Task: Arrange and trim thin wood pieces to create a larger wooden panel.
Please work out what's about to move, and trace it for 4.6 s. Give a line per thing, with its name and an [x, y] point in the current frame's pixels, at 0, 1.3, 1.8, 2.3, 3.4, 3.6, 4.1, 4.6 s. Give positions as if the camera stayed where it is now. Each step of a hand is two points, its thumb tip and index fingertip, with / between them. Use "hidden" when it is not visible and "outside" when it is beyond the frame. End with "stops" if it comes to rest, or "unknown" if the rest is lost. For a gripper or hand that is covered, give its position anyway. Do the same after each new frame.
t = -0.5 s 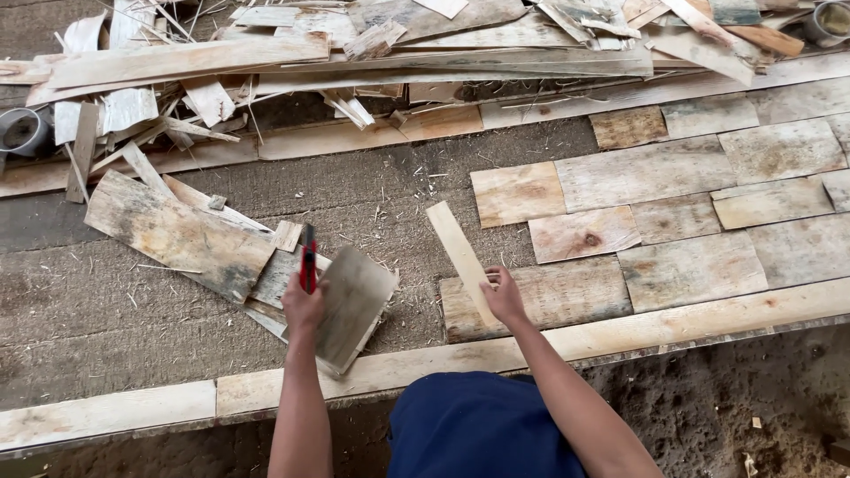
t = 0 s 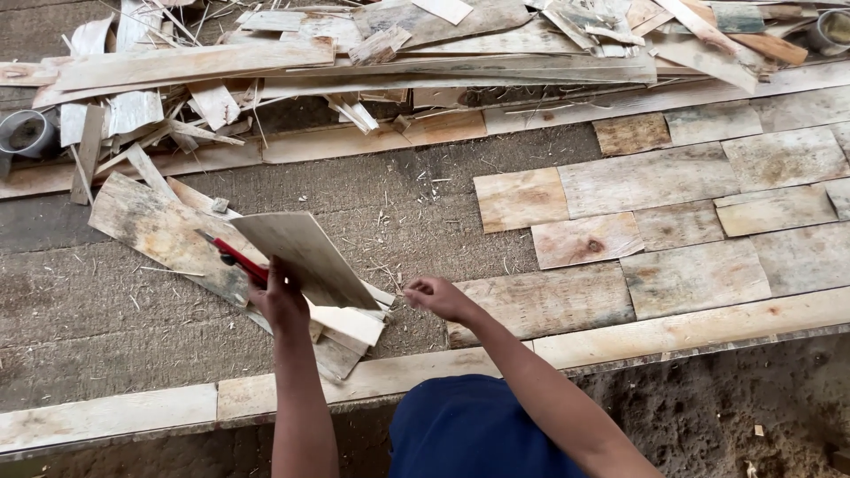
red utility knife: [239, 259] [421, 243] [481, 206] [500, 169] [499, 153] [499, 154] [502, 151] [488, 162]
rectangular wood piece with dark stain: [305, 259] [490, 235] [537, 206] [548, 174] [548, 158] stops
left hand: [277, 248]/[266, 262] [446, 258]/[434, 251] [501, 225]/[487, 217] [515, 193]/[504, 186] [516, 174]/[502, 171] [516, 176]/[501, 172] [517, 173]/[503, 166] [513, 184]/[496, 175]
right hand: [404, 294]/[405, 293] [519, 265]/[526, 255] [605, 220]/[605, 209] [610, 175]/[609, 167] [609, 152]/[606, 146] [608, 153]/[606, 147] [602, 158]/[601, 152] [606, 155]/[608, 145]

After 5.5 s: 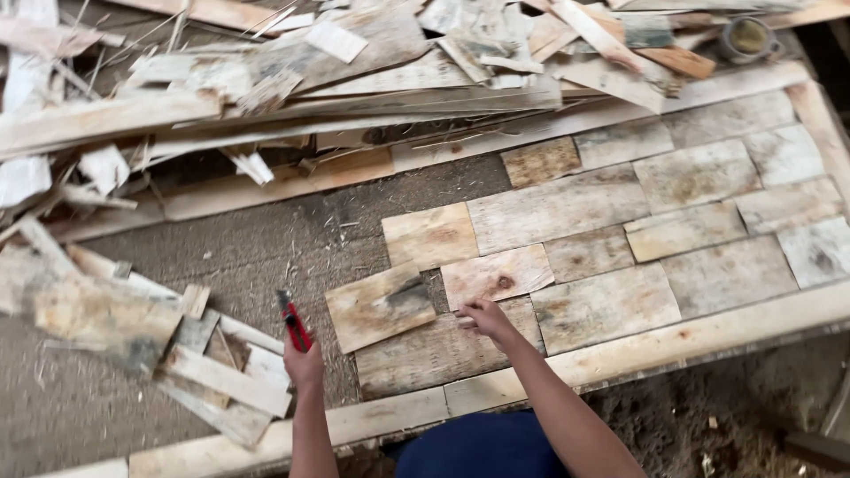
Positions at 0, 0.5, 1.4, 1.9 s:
red utility knife: [294, 323] [364, 280] [493, 175] [496, 178]
left hand: [317, 343]/[307, 329] [387, 305]/[390, 291] [513, 194]/[503, 175] [514, 194]/[506, 176]
right hand: [457, 307]/[459, 306] [511, 305]/[506, 305] [585, 175]/[585, 168] [583, 174]/[584, 169]

